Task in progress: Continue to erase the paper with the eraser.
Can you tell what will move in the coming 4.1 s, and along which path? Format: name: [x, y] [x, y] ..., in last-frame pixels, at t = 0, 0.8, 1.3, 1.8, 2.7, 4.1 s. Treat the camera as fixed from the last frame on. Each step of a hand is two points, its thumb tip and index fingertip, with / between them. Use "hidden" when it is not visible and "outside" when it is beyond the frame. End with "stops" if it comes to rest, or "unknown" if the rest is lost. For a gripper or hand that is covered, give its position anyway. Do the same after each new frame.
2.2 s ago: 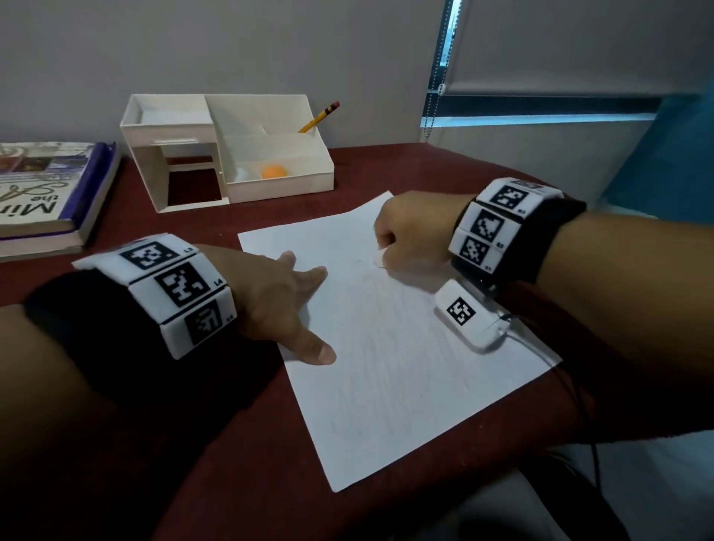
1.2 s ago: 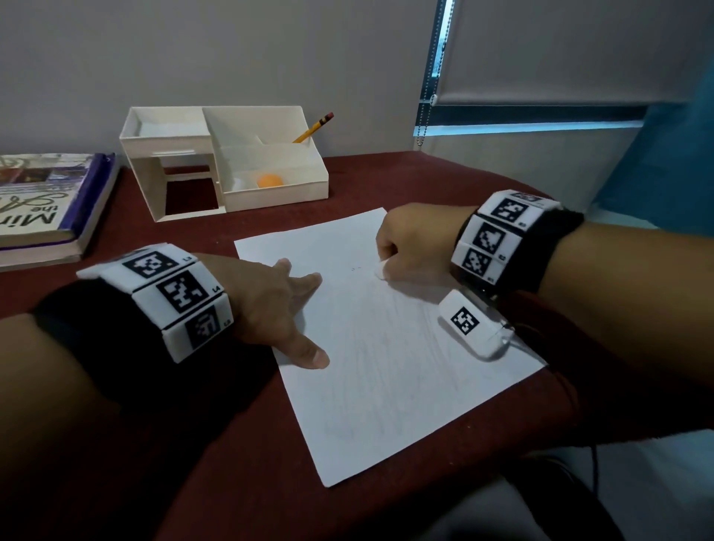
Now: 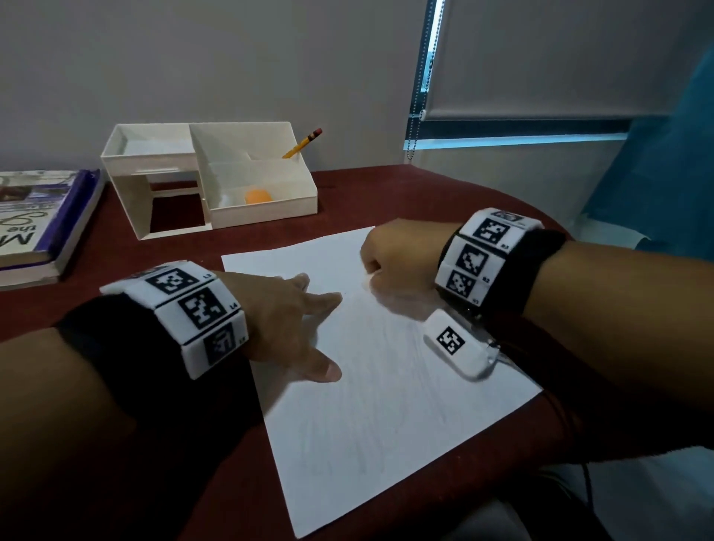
small white eraser: [368, 282] [347, 328] [360, 330] [366, 290] [388, 273] [386, 276]
white sheet of paper: [359, 359] [358, 362] [358, 360] [357, 358] [348, 359] [344, 360]
left hand: [339, 372]/[338, 294] [338, 379]/[341, 294] [372, 360]/[369, 295] [368, 360]/[358, 280] [370, 359]/[360, 289] [379, 360]/[357, 281]
right hand: [385, 283]/[391, 291] [349, 320]/[361, 320] [363, 324]/[369, 319] [361, 286]/[378, 291] [383, 269]/[393, 269] [384, 273]/[399, 275]

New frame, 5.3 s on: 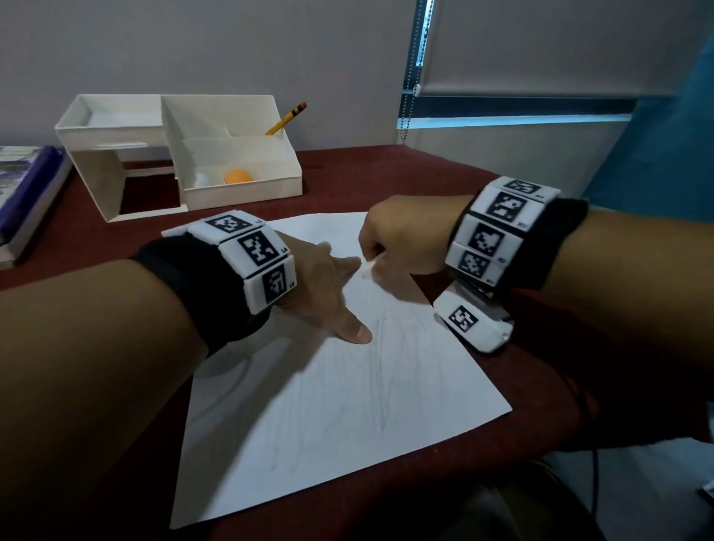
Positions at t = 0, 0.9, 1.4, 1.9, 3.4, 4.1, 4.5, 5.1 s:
small white eraser: [368, 269] [393, 258] [397, 284] [395, 268] [387, 265] [404, 292] [393, 258] [331, 333]
left hand: [369, 335]/[360, 256] [368, 340]/[352, 265] [398, 332]/[377, 255] [396, 333]/[375, 255] [394, 334]/[379, 254] [396, 334]/[373, 253] [375, 328]/[359, 228] [299, 354]/[304, 264]
right hand: [362, 274]/[376, 271] [389, 262]/[406, 261] [394, 289]/[403, 282] [392, 277]/[404, 272] [384, 271]/[395, 270] [401, 297]/[412, 290] [385, 259]/[405, 257] [340, 322]/[356, 322]

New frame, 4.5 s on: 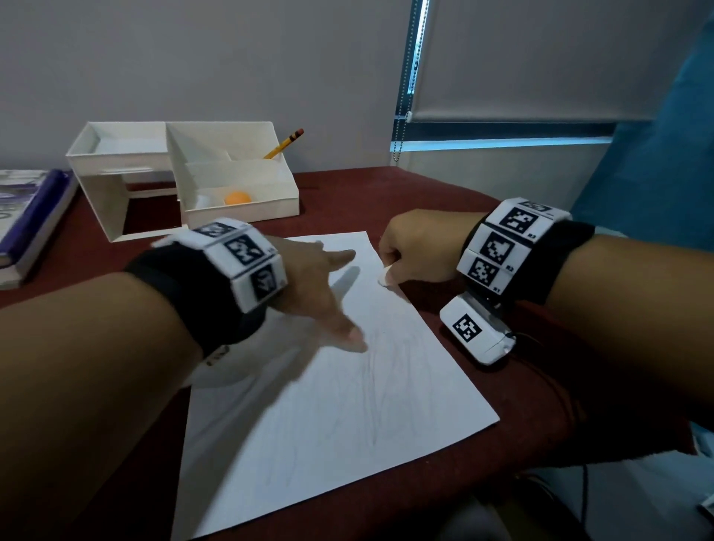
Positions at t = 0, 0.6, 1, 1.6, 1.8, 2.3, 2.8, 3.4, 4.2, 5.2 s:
small white eraser: [385, 277] [326, 350] [332, 325] [347, 285] [332, 290] [324, 289] [293, 348] [259, 346] [292, 302] [317, 303]
white sheet of paper: [320, 360] [314, 357] [318, 357] [321, 353] [322, 336] [325, 309] stops
left hand: [368, 345]/[353, 249] [296, 370]/[300, 283] [297, 367]/[298, 283] [264, 410]/[288, 292] [273, 409]/[287, 298] [296, 388]/[292, 289] [291, 395]/[268, 300] [284, 396]/[279, 309] [283, 393]/[265, 285] [281, 393]/[265, 285]
right hand: [378, 278]/[397, 276] [335, 339]/[350, 339] [335, 325]/[355, 322] [341, 284]/[361, 282] [328, 288]/[342, 285] [327, 291]/[339, 292] [293, 342]/[306, 337] [265, 339]/[266, 338] [289, 299]/[313, 298] [316, 296]/[337, 294]

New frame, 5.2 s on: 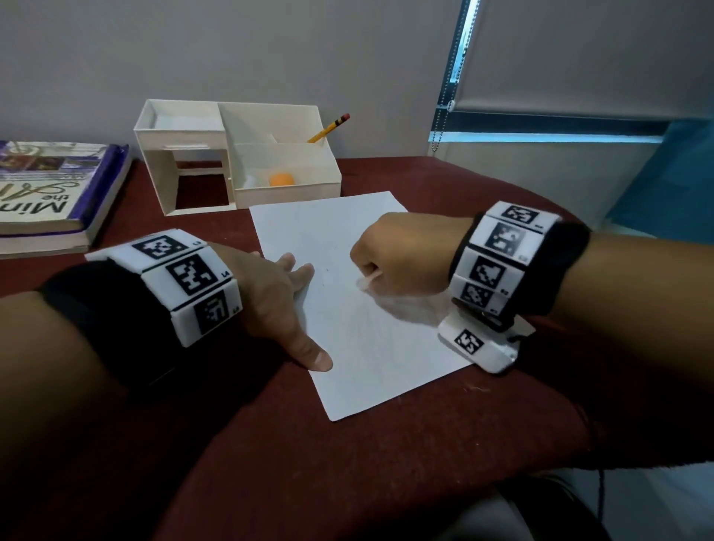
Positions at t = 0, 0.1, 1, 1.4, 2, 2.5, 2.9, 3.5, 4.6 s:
small white eraser: [364, 283] [358, 293] [353, 320] [360, 324] [378, 276] [388, 279] [368, 311] [381, 285] [395, 274]
left hand: [332, 365]/[311, 263] [345, 356]/[325, 263] [350, 367]/[353, 280] [346, 363]/[347, 274] [345, 363]/[344, 273] [358, 356]/[356, 271] [357, 357]/[360, 274] [355, 357]/[355, 271] [375, 358]/[371, 271]
right hand: [363, 277]/[385, 276] [355, 283]/[381, 279] [348, 318]/[376, 317] [360, 321]/[370, 316] [373, 275]/[386, 269] [381, 286]/[400, 286] [364, 307]/[370, 310] [373, 295]/[385, 291] [391, 275]/[403, 271]

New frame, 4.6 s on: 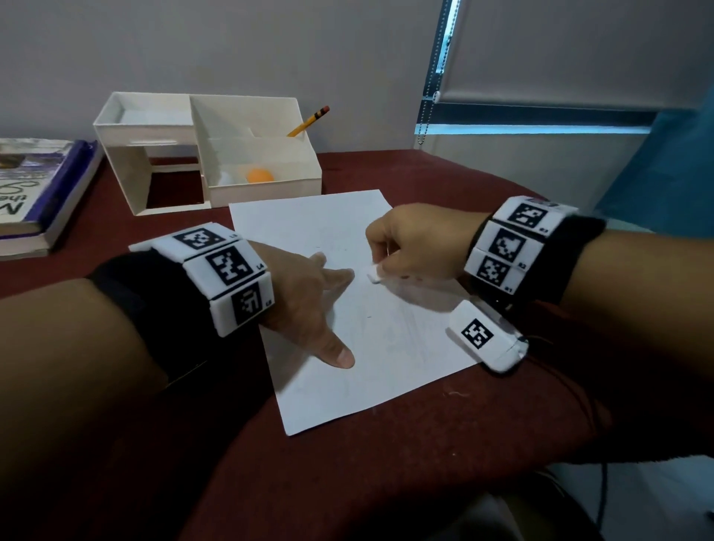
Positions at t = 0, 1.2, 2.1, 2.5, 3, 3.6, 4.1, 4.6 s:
small white eraser: [375, 273] [370, 281] [381, 289] [383, 291] [392, 302] [403, 283] [408, 269] [399, 296]
left hand: [352, 363]/[351, 270] [350, 363]/[352, 272] [350, 363]/[351, 270] [351, 363]/[350, 268] [342, 367]/[350, 275] [396, 349]/[394, 265] [390, 348]/[388, 262] [392, 347]/[394, 268]
right hand: [370, 274]/[383, 270] [363, 287]/[371, 280] [379, 292]/[387, 286] [374, 296]/[379, 291] [388, 304]/[392, 300] [394, 292]/[400, 287] [398, 276]/[403, 273] [391, 301]/[397, 296]

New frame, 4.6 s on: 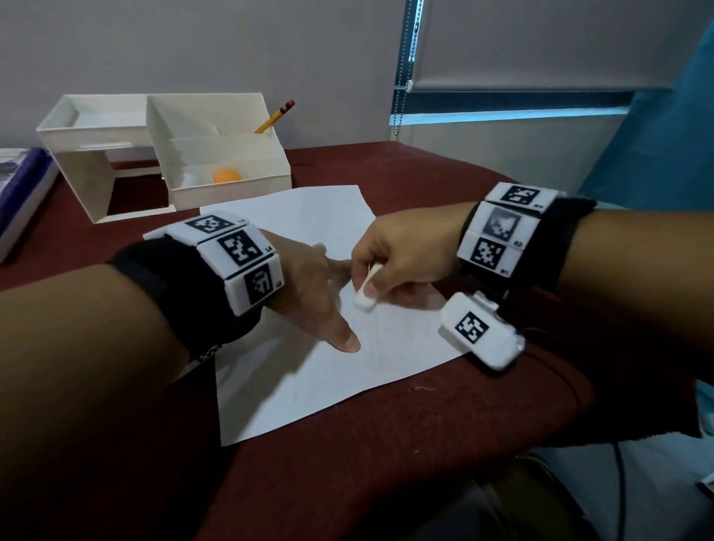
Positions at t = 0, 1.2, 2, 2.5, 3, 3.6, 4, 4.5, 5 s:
small white eraser: [367, 292] [371, 317] [395, 258] [397, 257] [420, 271] [391, 285] [395, 263] [402, 299] [404, 265]
left hand: [359, 346]/[363, 264] [378, 342]/[370, 291] [400, 335]/[386, 258] [400, 337]/[384, 255] [401, 338]/[379, 260] [400, 335]/[388, 261] [399, 337]/[383, 255] [408, 337]/[405, 261] [415, 341]/[396, 255]
right hand: [358, 298]/[365, 293] [374, 320]/[373, 308] [389, 267]/[396, 265] [392, 260]/[399, 257] [414, 277]/[417, 270] [385, 289]/[395, 284] [389, 268]/[406, 268] [400, 303]/[404, 298] [394, 272]/[407, 267]

